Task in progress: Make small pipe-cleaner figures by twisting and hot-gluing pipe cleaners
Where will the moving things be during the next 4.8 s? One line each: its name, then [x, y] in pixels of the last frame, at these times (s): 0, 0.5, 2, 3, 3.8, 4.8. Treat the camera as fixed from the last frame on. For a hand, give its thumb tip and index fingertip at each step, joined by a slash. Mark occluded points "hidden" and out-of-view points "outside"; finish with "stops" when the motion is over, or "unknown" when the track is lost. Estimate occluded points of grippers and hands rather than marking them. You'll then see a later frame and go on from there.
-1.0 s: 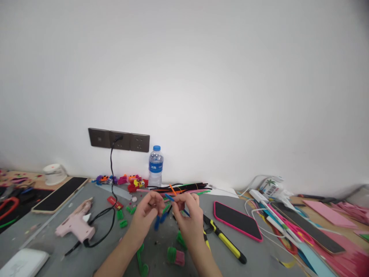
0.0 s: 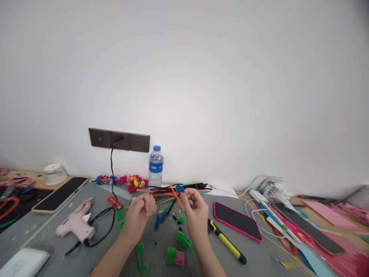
coiled blue pipe cleaner: [179, 189] [173, 193] [194, 185] [161, 204] [167, 198] [164, 201]
left hand: [152, 200]/[146, 214] [153, 194]/[153, 204] [162, 209]/[171, 205] [168, 231]/[174, 243] [159, 199]/[161, 201] [164, 201]/[160, 207]
right hand: [183, 193]/[183, 196] [177, 197]/[177, 200] [196, 187]/[196, 195] [163, 205]/[166, 208] [170, 199]/[172, 204] [165, 203]/[168, 207]

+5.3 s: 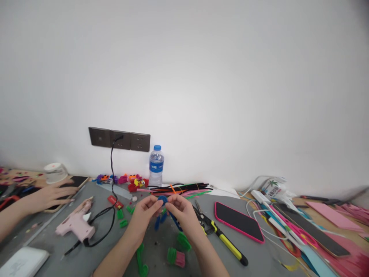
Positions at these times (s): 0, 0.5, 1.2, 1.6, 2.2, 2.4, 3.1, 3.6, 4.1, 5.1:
left hand: [164, 200]/[159, 208] [164, 200]/[158, 210] [164, 200]/[163, 203] [162, 199]/[162, 201] [163, 203]/[161, 207] [163, 202]/[160, 207] [163, 201]/[160, 208] [163, 199]/[158, 208] [156, 193]/[156, 202] [152, 191]/[150, 206]

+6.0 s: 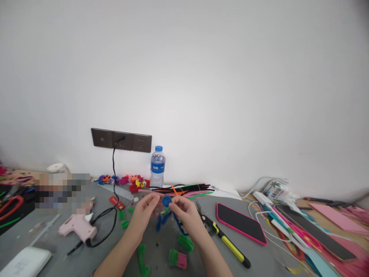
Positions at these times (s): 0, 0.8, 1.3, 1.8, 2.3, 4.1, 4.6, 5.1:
coiled blue pipe cleaner: [167, 202] [165, 204] [164, 204] [166, 203] [199, 193] [187, 192] [189, 197] [191, 201]
left hand: [160, 195]/[164, 197] [162, 196]/[163, 201] [160, 195]/[159, 203] [160, 195]/[158, 202] [153, 191]/[151, 207] [164, 198]/[164, 201] stops
right hand: [169, 203]/[172, 208] [166, 205]/[169, 210] [166, 205]/[170, 210] [167, 204]/[171, 209] [199, 194]/[202, 200] [189, 194]/[190, 199] unknown

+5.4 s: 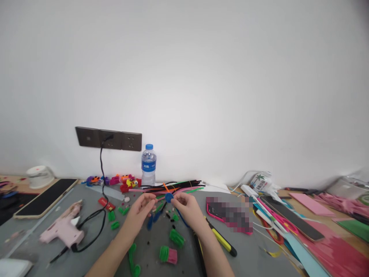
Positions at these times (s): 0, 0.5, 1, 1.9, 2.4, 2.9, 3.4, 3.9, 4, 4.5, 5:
coiled blue pipe cleaner: [169, 198] [161, 203] [158, 203] [158, 202] [157, 202] [156, 204] [156, 206] [158, 204] stops
left hand: [156, 199]/[155, 200] [160, 204]/[158, 204] [160, 204]/[156, 210] [159, 203]/[156, 209] [158, 202]/[158, 204] [158, 205]/[157, 208] [155, 200]/[156, 200] [159, 204]/[158, 205] [158, 203]/[157, 202] [158, 203]/[155, 207] [160, 205]/[158, 207]
right hand: [172, 199]/[174, 204] [162, 205]/[166, 209] [159, 206]/[163, 209] [159, 205]/[163, 208] [158, 207]/[161, 210] [158, 209]/[161, 211] [160, 208]/[161, 211] [160, 207]/[161, 211] [160, 206]/[162, 209] stops

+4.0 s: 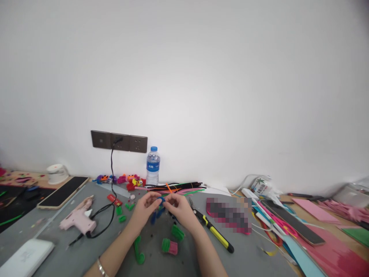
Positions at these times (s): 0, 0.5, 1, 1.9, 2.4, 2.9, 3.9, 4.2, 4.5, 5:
coiled blue pipe cleaner: [162, 200] [162, 200] [162, 200] [161, 199] [161, 198] [163, 204] [156, 193] [161, 197] stops
pink hot glue gun: [78, 218] [78, 218] [78, 218] [78, 218] [78, 218] [78, 218] [78, 218] [78, 218] [77, 217] [79, 205]
left hand: [161, 199]/[160, 199] [161, 199]/[158, 203] [163, 201]/[161, 204] [161, 199]/[154, 207] [163, 200]/[160, 205] [162, 202]/[161, 202] [154, 192]/[155, 195] [162, 199]/[160, 201] stops
right hand: [163, 203]/[165, 206] [162, 202]/[166, 204] [163, 201]/[166, 204] [162, 201]/[167, 205] [163, 202]/[168, 205] [165, 208]/[169, 210] [182, 188]/[178, 190] [68, 246]/[82, 235] [65, 242]/[91, 217] [80, 211]/[82, 218]

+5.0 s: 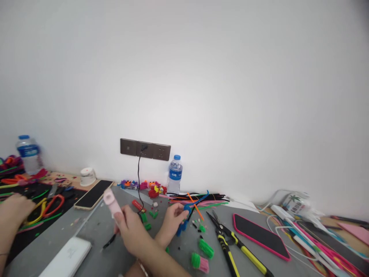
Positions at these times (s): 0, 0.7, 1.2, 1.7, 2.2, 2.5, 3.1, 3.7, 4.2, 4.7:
coiled blue pipe cleaner: [187, 208] [179, 198] [176, 194] stops
pink hot glue gun: [114, 207] [211, 212] [206, 207] [201, 209] [200, 209] [200, 209] [201, 209] [202, 209] [201, 209] [209, 216]
left hand: [190, 210]/[185, 213] [181, 200]/[179, 201] [178, 197]/[175, 197] [179, 199]/[175, 197] [180, 201]/[178, 199] [181, 200]/[178, 199] [180, 200]/[178, 199] [180, 200]/[176, 198] stops
right hand: [116, 213]/[116, 220] [210, 216]/[197, 215] [205, 210]/[193, 212] [197, 213]/[188, 217] [197, 214]/[191, 220] [197, 213]/[192, 220] [198, 213]/[191, 220] [198, 212]/[192, 219] [197, 212]/[190, 218] [210, 222]/[191, 227]

